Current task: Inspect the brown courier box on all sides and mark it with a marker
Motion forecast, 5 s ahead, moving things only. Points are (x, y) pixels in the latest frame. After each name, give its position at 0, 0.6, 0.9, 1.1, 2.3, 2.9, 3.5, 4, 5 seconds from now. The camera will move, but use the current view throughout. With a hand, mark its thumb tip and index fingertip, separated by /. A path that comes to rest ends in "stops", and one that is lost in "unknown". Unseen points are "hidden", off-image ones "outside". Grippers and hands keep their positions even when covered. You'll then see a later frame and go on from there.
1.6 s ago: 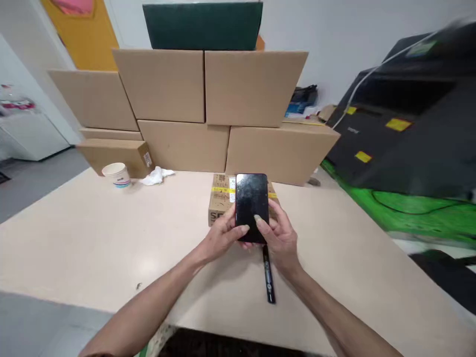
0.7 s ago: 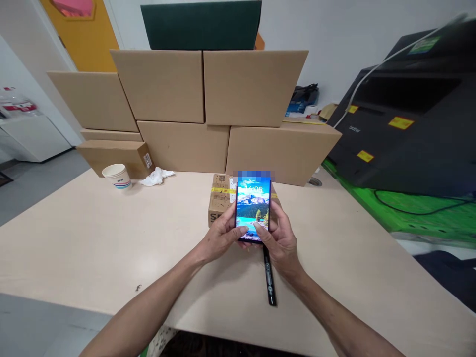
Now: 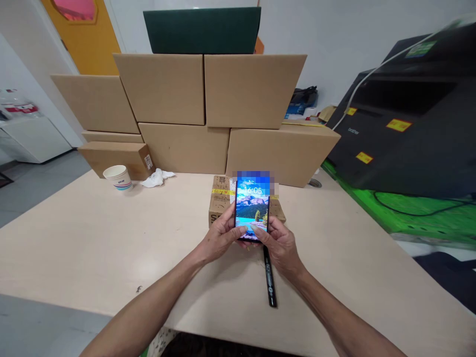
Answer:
smartphone with red edges: (252, 208) (259, 206) (306, 196) (303, 204) stops
brown courier box with yellow tape: (235, 200) (235, 200) (235, 200) (235, 200) (235, 200) (235, 200) (235, 198) (256, 192) (268, 194)
left hand: (249, 227)/(245, 198) (246, 224)/(239, 195) (239, 217)/(234, 192) (237, 215)/(232, 191) (218, 198)/(210, 181) (204, 192)/(201, 182) (209, 193)/(208, 189) (220, 213)/(197, 172) (221, 203)/(199, 177)
right hand: (255, 228)/(253, 222) (261, 222)/(262, 216) (304, 201)/(310, 205) (301, 208)/(316, 216) (328, 234)/(328, 226) (326, 233)/(330, 226) (279, 203)/(270, 200) (303, 212)/(299, 190) (303, 213)/(306, 187)

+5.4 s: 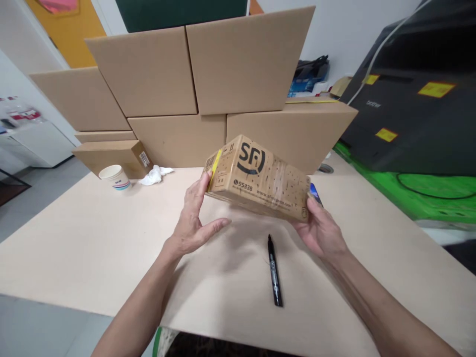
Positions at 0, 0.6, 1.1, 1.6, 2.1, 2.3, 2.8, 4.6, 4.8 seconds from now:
brown courier box with yellow tape: (258, 179) (241, 191) (257, 181) (251, 186) (252, 194) (265, 192) (262, 200) (258, 218) (261, 212)
left hand: (228, 220)/(211, 173) (206, 191)/(201, 177) (218, 204)/(210, 175) (222, 209)/(200, 171) (221, 211)/(203, 172) (214, 209)/(212, 177) (240, 248)/(239, 197) (210, 197)/(225, 199) (209, 197)/(225, 198)
right hand: (305, 196)/(294, 188) (285, 209)/(275, 193) (300, 206)/(299, 182) (307, 203)/(295, 186) (307, 204)/(300, 189) (307, 206)/(308, 180) (298, 194)/(285, 195) (293, 248)/(315, 186) (307, 218)/(309, 180)

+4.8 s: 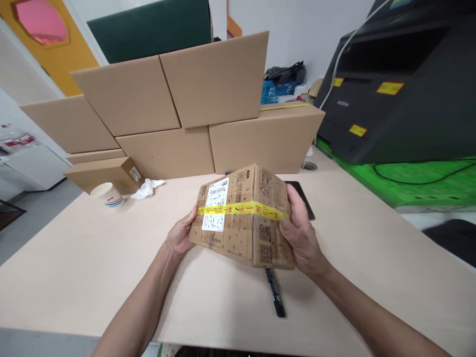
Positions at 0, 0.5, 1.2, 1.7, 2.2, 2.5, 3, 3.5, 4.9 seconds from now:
brown courier box with yellow tape: (244, 216) (235, 213) (230, 225) (233, 215) (236, 216) (242, 214) (236, 214) (231, 214) (228, 216)
left hand: (198, 206)/(214, 205) (195, 202)/(200, 190) (187, 209)/(184, 201) (193, 202)/(190, 189) (204, 211)/(191, 185) (211, 217)/(191, 188) (199, 208)/(191, 190) (181, 198)/(186, 189) unknown
right hand: (281, 218)/(284, 182) (280, 207)/(271, 188) (271, 248)/(264, 209) (272, 224)/(276, 191) (257, 234)/(285, 189) (277, 206)/(277, 192) (273, 199)/(260, 201) (269, 204)/(268, 209) (263, 242)/(264, 248)

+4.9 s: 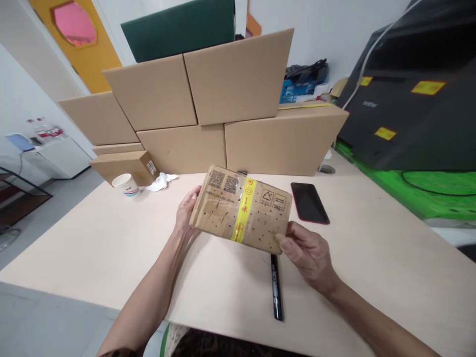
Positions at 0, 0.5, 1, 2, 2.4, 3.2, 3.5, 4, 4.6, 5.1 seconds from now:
brown courier box with yellow tape: (241, 210) (233, 217) (246, 210) (231, 200) (229, 198) (226, 204) (224, 202) (234, 200) (230, 206) (225, 209)
black marker pen: (276, 284) (276, 284) (276, 284) (276, 284) (276, 284) (276, 284) (272, 285) (313, 235) (321, 204) (305, 208)
right hand: (275, 238)/(276, 244) (266, 237)/(266, 222) (281, 211)/(278, 210) (276, 218)/(268, 209) (271, 219)/(266, 209) (275, 278)/(253, 260) (286, 268)/(270, 274) (289, 245)/(292, 246) (291, 202)/(294, 206) (277, 203)/(275, 200)

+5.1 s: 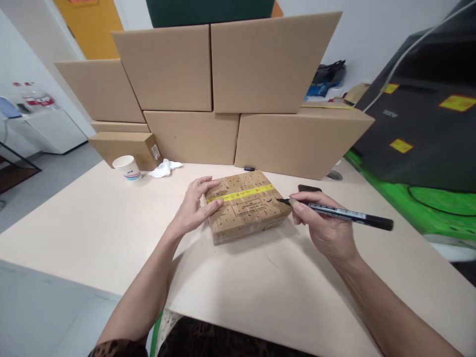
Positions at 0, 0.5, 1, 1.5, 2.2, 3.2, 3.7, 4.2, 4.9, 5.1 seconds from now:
smartphone with red edges: (311, 191) (311, 191) (311, 191) (311, 191) (311, 191) (286, 209) (261, 226) (243, 226) (242, 223) (247, 224)
black marker pen: (336, 213) (288, 210) (274, 207) (315, 235) (282, 263) stops
left hand: (222, 200)/(220, 186) (222, 202)/(213, 178) (224, 203)/(216, 180) (224, 203)/(218, 182) (214, 189)/(210, 176) (191, 186)/(189, 172) (272, 252)/(274, 232) (255, 251)/(257, 237) (255, 250)/(257, 237) (258, 253)/(261, 237)
right hand: (294, 203)/(292, 199) (256, 206)/(259, 214) (245, 204)/(249, 215) (271, 226)/(270, 228) (303, 221)/(299, 216) unknown

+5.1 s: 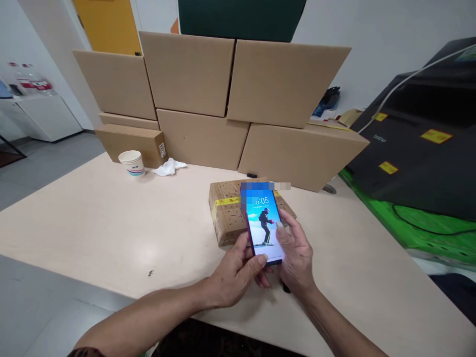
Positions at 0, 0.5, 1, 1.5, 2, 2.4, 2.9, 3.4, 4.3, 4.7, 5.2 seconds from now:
smartphone with red edges: (264, 224) (316, 217) (307, 218) (305, 218) stops
brown courier box with yellow tape: (239, 210) (239, 210) (239, 210) (239, 210) (239, 210) (239, 210) (239, 210) (244, 206) (233, 193) (246, 186) (248, 186)
black marker pen: (286, 288) (286, 288) (286, 288) (286, 288) (286, 288) (294, 270) hidden hidden (291, 207) stops
left hand: (268, 254)/(268, 241) (275, 271)/(277, 246) (272, 264)/(274, 246) (273, 264)/(274, 247) (273, 265)/(275, 248) (272, 266)/(274, 246) (266, 276)/(277, 262) (213, 198)/(205, 187) (197, 160)/(221, 158) (206, 172)/(229, 173) (221, 176)/(222, 174)
right hand: (278, 226)/(276, 211) (322, 214)/(325, 217) (309, 216)/(313, 217) (308, 224)/(311, 219) (308, 228)/(311, 226) (284, 254)/(299, 258) (282, 200)/(291, 208) (284, 197)/(269, 199) (271, 214)/(257, 201) (264, 227)/(254, 204) (263, 206)/(257, 201)

